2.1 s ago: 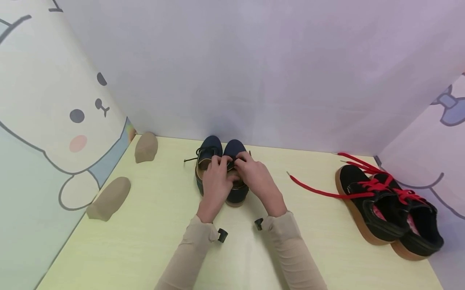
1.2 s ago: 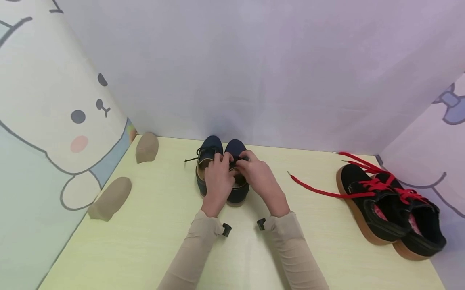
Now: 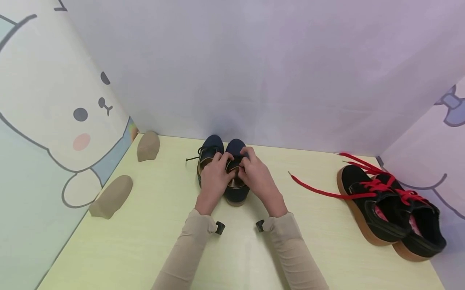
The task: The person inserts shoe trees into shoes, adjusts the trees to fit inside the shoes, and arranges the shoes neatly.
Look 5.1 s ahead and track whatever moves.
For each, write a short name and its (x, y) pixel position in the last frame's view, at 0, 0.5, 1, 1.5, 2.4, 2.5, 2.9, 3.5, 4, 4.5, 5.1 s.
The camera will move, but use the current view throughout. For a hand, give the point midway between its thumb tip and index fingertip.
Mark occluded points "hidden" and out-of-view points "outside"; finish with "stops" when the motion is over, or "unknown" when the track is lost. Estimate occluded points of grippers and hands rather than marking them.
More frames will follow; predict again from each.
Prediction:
left hand: (235, 166) (234, 166) (231, 170) (212, 176) (171, 185) (167, 187) (150, 189) (117, 194) (110, 198) stops
right hand: (241, 170) (241, 170) (241, 169) (241, 169) (242, 171) (242, 171) (242, 171) (243, 173) (244, 175) (251, 179) (274, 185)

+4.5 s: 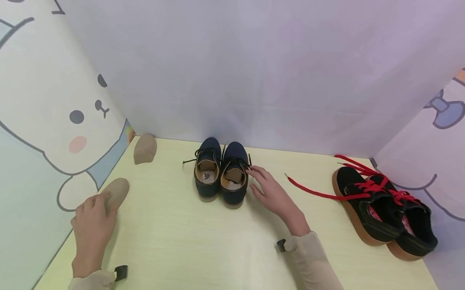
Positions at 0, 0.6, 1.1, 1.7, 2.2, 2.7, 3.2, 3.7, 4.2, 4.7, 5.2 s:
black sneaker with red laces: (365, 205) (365, 205) (365, 205) (365, 205) (365, 205) (365, 205) (365, 205) (366, 206) (364, 205) (357, 202) (345, 197)
black sneaker with red laces: (405, 218) (405, 218) (405, 218) (405, 218) (405, 218) (405, 218) (405, 218) (407, 214) (405, 210) (397, 208) (383, 203)
left hand: (105, 202) (105, 203) (101, 203) (99, 205) (96, 207) (96, 207) (96, 208) (98, 206) (98, 206) (100, 205) (101, 204)
right hand: (248, 180) (271, 187) (299, 194) (328, 204) (353, 214) (387, 225) (393, 233) (393, 237) (387, 233) (371, 226) (354, 220)

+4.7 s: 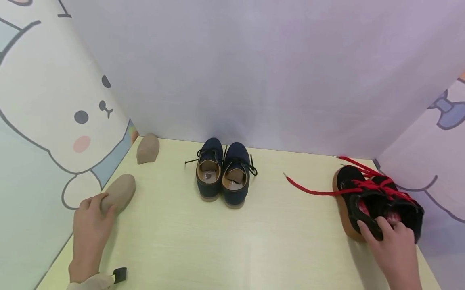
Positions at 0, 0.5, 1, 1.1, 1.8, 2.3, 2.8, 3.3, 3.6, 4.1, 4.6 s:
beige shoe tree: (118, 193) (120, 192) (124, 189) (125, 189) (132, 185) (137, 184) (144, 183) (158, 179) (168, 178) (196, 178) (219, 181)
black sneaker with red laces: (359, 203) (346, 197) (331, 190) (329, 189) (306, 180) (289, 176) (279, 175) (273, 175) stops
black sneaker with red laces: (398, 209) (384, 203) (366, 197) (363, 195) (339, 184) (320, 178) (309, 176) (302, 177) stops
left hand: (103, 203) (105, 203) (109, 201) (111, 200) (120, 196) (124, 196) (133, 195) (147, 191) (158, 189) (189, 189) (215, 190)
right hand: (373, 227) (356, 221) (337, 213) (334, 211) (311, 203) (294, 197) (282, 196) (274, 196) (274, 196) (281, 190) (285, 185)

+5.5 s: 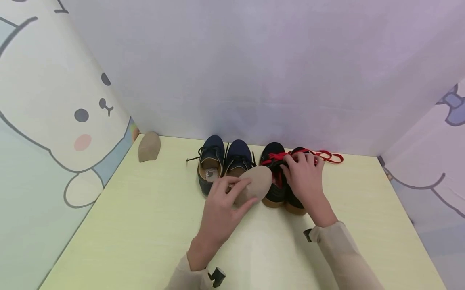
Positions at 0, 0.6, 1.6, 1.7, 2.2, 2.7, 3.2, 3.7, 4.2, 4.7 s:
beige shoe tree: (253, 185) (263, 185) (270, 184) (271, 184) (275, 181) (280, 181) (279, 179) (279, 176) stops
left hand: (255, 193) (269, 192) (282, 188) (283, 187) (286, 183) (292, 182) (291, 182) (290, 179) (288, 177) (285, 174)

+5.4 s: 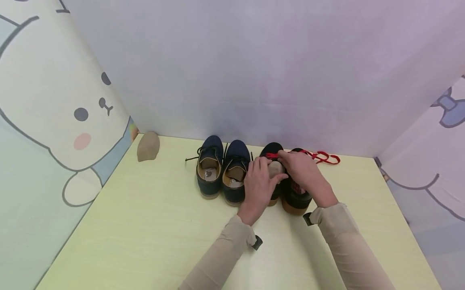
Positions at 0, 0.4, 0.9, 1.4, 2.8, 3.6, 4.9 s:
black sneaker with red laces: (272, 169) (273, 170) (274, 173) (274, 176) (271, 176) stops
left hand: (280, 172) (280, 170) (279, 170) (279, 169) (274, 164) stops

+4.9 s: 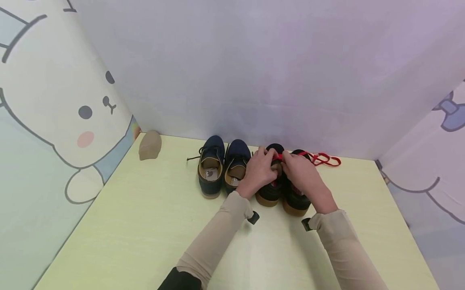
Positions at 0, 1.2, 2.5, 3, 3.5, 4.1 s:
left hand: (277, 165) (279, 166) (274, 165) (258, 162) (231, 150) (198, 142)
right hand: (286, 166) (285, 168) (285, 170) (289, 171) (296, 172) (305, 175)

